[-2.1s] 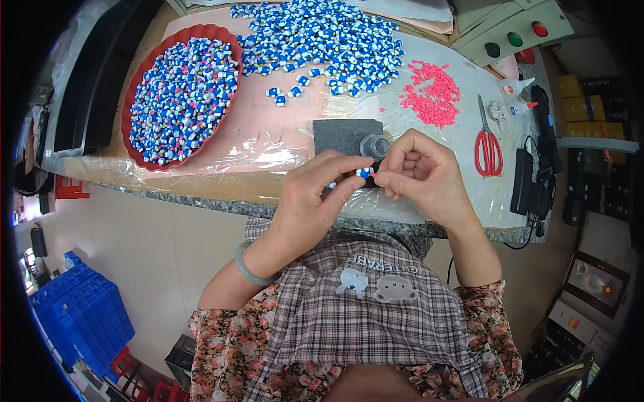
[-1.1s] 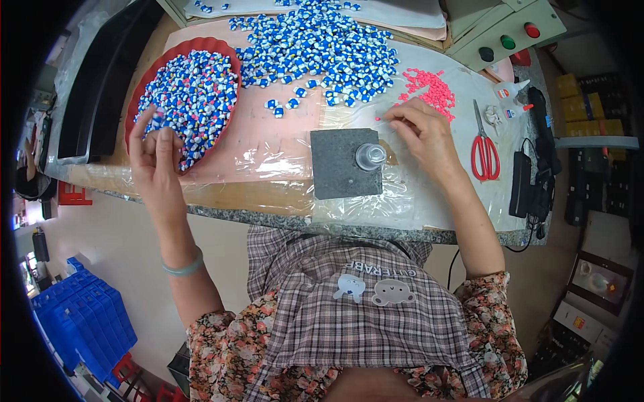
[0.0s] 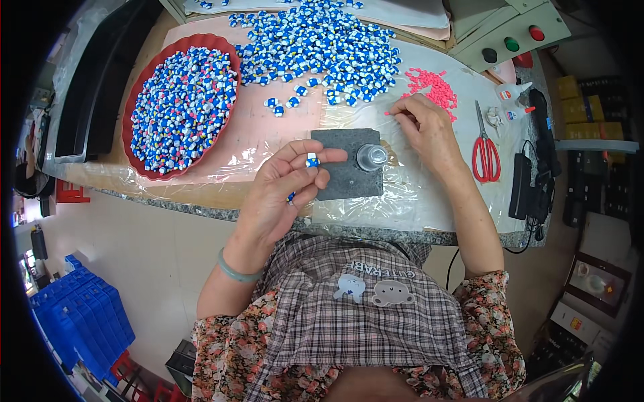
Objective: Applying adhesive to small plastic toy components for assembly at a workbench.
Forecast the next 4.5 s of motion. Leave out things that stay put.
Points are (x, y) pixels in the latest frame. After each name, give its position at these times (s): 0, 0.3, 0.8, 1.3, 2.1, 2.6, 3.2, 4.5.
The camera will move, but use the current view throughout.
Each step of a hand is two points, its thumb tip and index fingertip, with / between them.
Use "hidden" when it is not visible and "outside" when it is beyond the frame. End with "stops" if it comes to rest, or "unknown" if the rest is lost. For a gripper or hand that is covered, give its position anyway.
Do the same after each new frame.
blue and white toy body: (312, 160) (317, 161) (330, 166) (333, 168) (338, 166) (346, 173) (363, 181) hidden
small pink plastic piece: (387, 114) (393, 120) (402, 132) (407, 153) (389, 159) (387, 162) (368, 185) hidden
left hand: (313, 168)/(323, 145) (317, 169)/(328, 145) (323, 172)/(337, 152) (327, 172)/(342, 154) (327, 165)/(343, 154) (342, 177)/(350, 160) (358, 188)/(367, 172) (283, 162)/(294, 134)
right hand: (401, 115)/(400, 111) (394, 115)/(392, 110) (408, 127)/(405, 126) (413, 145)/(407, 146) (394, 155)/(402, 149) (394, 158)/(404, 152) (373, 181)/(386, 174) (431, 134)/(432, 130)

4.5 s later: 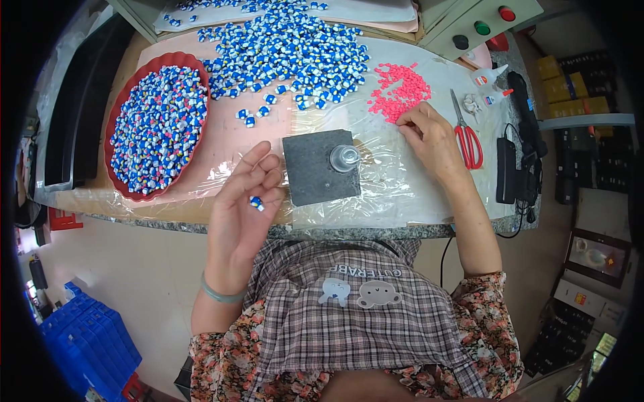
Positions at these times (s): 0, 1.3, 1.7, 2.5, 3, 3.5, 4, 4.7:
blue and white toy body: (257, 203) (299, 176) (299, 181) (329, 184) (335, 191) (334, 200) hidden hidden
small pink plastic piece: hidden hidden (364, 160) (355, 177) (343, 189) hidden hidden hidden
left hand: (256, 173)/(266, 144) (293, 180)/(304, 159) (290, 175)/(303, 169) (325, 192)/(327, 170) (334, 198)/(337, 184) (334, 204)/(334, 192) (141, 154)/(135, 139) (247, 134)/(249, 121)
right hand: (406, 128)/(407, 123) (386, 152)/(382, 148) (370, 159)/(372, 149) (360, 176)/(371, 164) (347, 190)/(362, 181) (343, 199)/(355, 181) (405, 128)/(404, 120) (390, 132)/(391, 131)

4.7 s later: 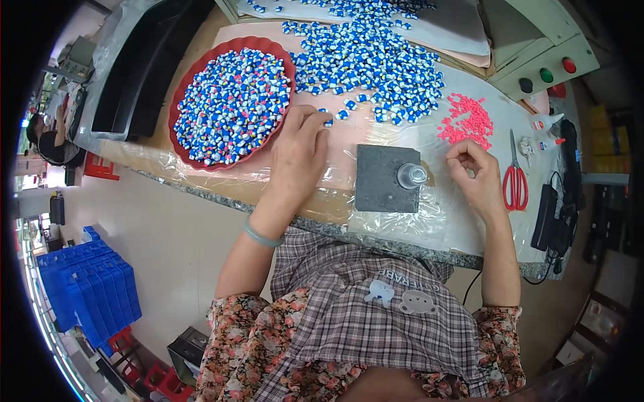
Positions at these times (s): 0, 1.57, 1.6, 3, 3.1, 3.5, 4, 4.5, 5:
blue and white toy body: hidden (374, 181) (375, 181) (405, 202) (406, 203) (360, 180) hidden hidden hidden
small pink plastic piece: hidden (428, 179) (427, 179) (411, 200) (411, 201) (368, 183) hidden hidden hidden
blue and white toy body: (344, 115) (344, 115) (344, 115) (344, 115) (344, 115) (344, 115) (344, 115) (342, 117) (333, 126)
left hand: (321, 131)/(326, 120) (367, 184)/(375, 170) (367, 184)/(376, 170) (403, 207)/(404, 194) (403, 209)/(405, 198) (358, 187)/(359, 173) (255, 125)/(255, 104) (340, 123)/(344, 113) (334, 131)/(341, 119)
right hand: (452, 160)/(453, 159) (430, 180)/(433, 170) (430, 179)/(435, 170) (414, 205)/(425, 192) (415, 204)/(426, 192) (430, 191)/(437, 181) (473, 161)/(479, 160) (465, 168)/(469, 165) (474, 162)/(473, 157)

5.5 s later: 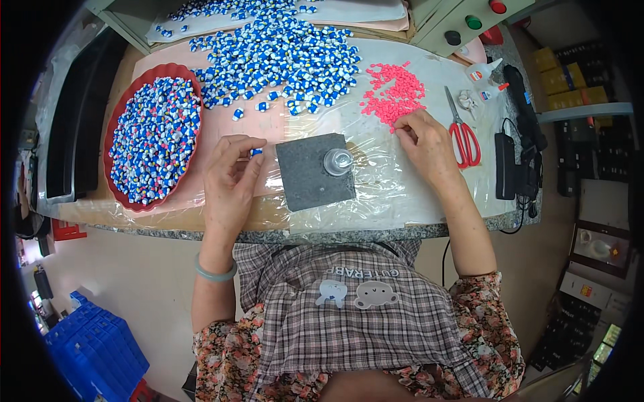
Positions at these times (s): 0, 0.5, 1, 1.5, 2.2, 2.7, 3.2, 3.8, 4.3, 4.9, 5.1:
blue and white toy body: (257, 152) (256, 156) (269, 163) (274, 167) (287, 172) (289, 173) (293, 174) (318, 181) (331, 189) (297, 188) (159, 160)
small pink plastic piece: hidden (391, 131) (392, 131) (382, 143) (365, 163) (358, 162) (356, 161) (354, 171) (338, 187) (306, 185) hidden
left hand: (259, 156)/(262, 143) (259, 161)/(262, 146) (273, 169)/(277, 152) (276, 173)/(279, 155) (279, 180)/(289, 156) (283, 179)/(291, 158) (287, 178)/(297, 159) (314, 188)/(319, 171) (330, 196)/(332, 178) (295, 194)/(298, 181) (159, 166)/(158, 154)
right hand: (401, 132)/(403, 126) (406, 131)/(404, 128) (403, 133)/(396, 133) (397, 138)/(391, 134) (373, 159)/(369, 153) (363, 161)/(366, 153) (358, 160)/(366, 151) (358, 172)/(368, 157) (343, 189)/(356, 177) (352, 191)/(363, 180) (407, 137)/(409, 130)

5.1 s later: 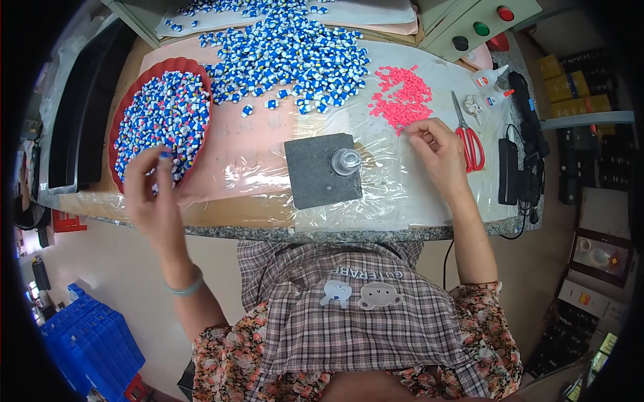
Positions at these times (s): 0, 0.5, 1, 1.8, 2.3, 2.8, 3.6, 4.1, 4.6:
blue and white toy body: hidden hidden hidden (291, 123) (305, 165) (339, 183) (339, 196) hidden hidden
small pink plastic piece: hidden hidden hidden (369, 161) (362, 162) (351, 183) (345, 195) hidden hidden
left hand: (165, 161)/(164, 148) (268, 141)/(271, 121) (290, 119)/(298, 105) (294, 130)/(295, 115) (303, 177)/(306, 155) (337, 190)/(337, 172) (337, 200)/(339, 190) (144, 155)/(138, 139) (254, 132)/(256, 97)
right hand: (412, 139)/(414, 133) (402, 143)/(401, 136) (396, 143)/(401, 139) (372, 163)/(374, 153) (363, 163)/(374, 154) (355, 185)/(366, 171) (349, 197)/(362, 179) (404, 130)/(406, 125) (406, 135)/(408, 131)

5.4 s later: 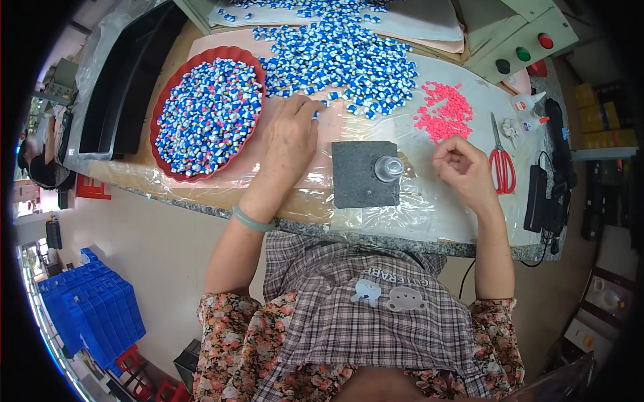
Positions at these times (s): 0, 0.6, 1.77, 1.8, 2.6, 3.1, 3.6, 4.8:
blue and white toy body: (315, 116) (315, 131) (381, 186) (381, 187) (361, 192) hidden hidden hidden
small pink plastic piece: hidden (409, 169) (391, 188) (389, 189) (368, 193) hidden hidden hidden
small pink plastic piece: hidden hidden hidden hidden hidden hidden (431, 155) (415, 171)
left hand: (312, 121)/(320, 108) (319, 132)/(321, 124) (377, 194)/(382, 178) (378, 194)/(382, 179) (356, 198)/(359, 186) (255, 136)/(258, 117) (368, 116)/(376, 113) (347, 159)/(354, 148)
right hand: (435, 162)/(439, 159) (413, 169)/(423, 157) (394, 193)/(409, 176) (394, 194)/(408, 177) (392, 197)/(404, 186) (440, 146)/(444, 145) (437, 159)/(441, 155) (420, 172)/(419, 168)

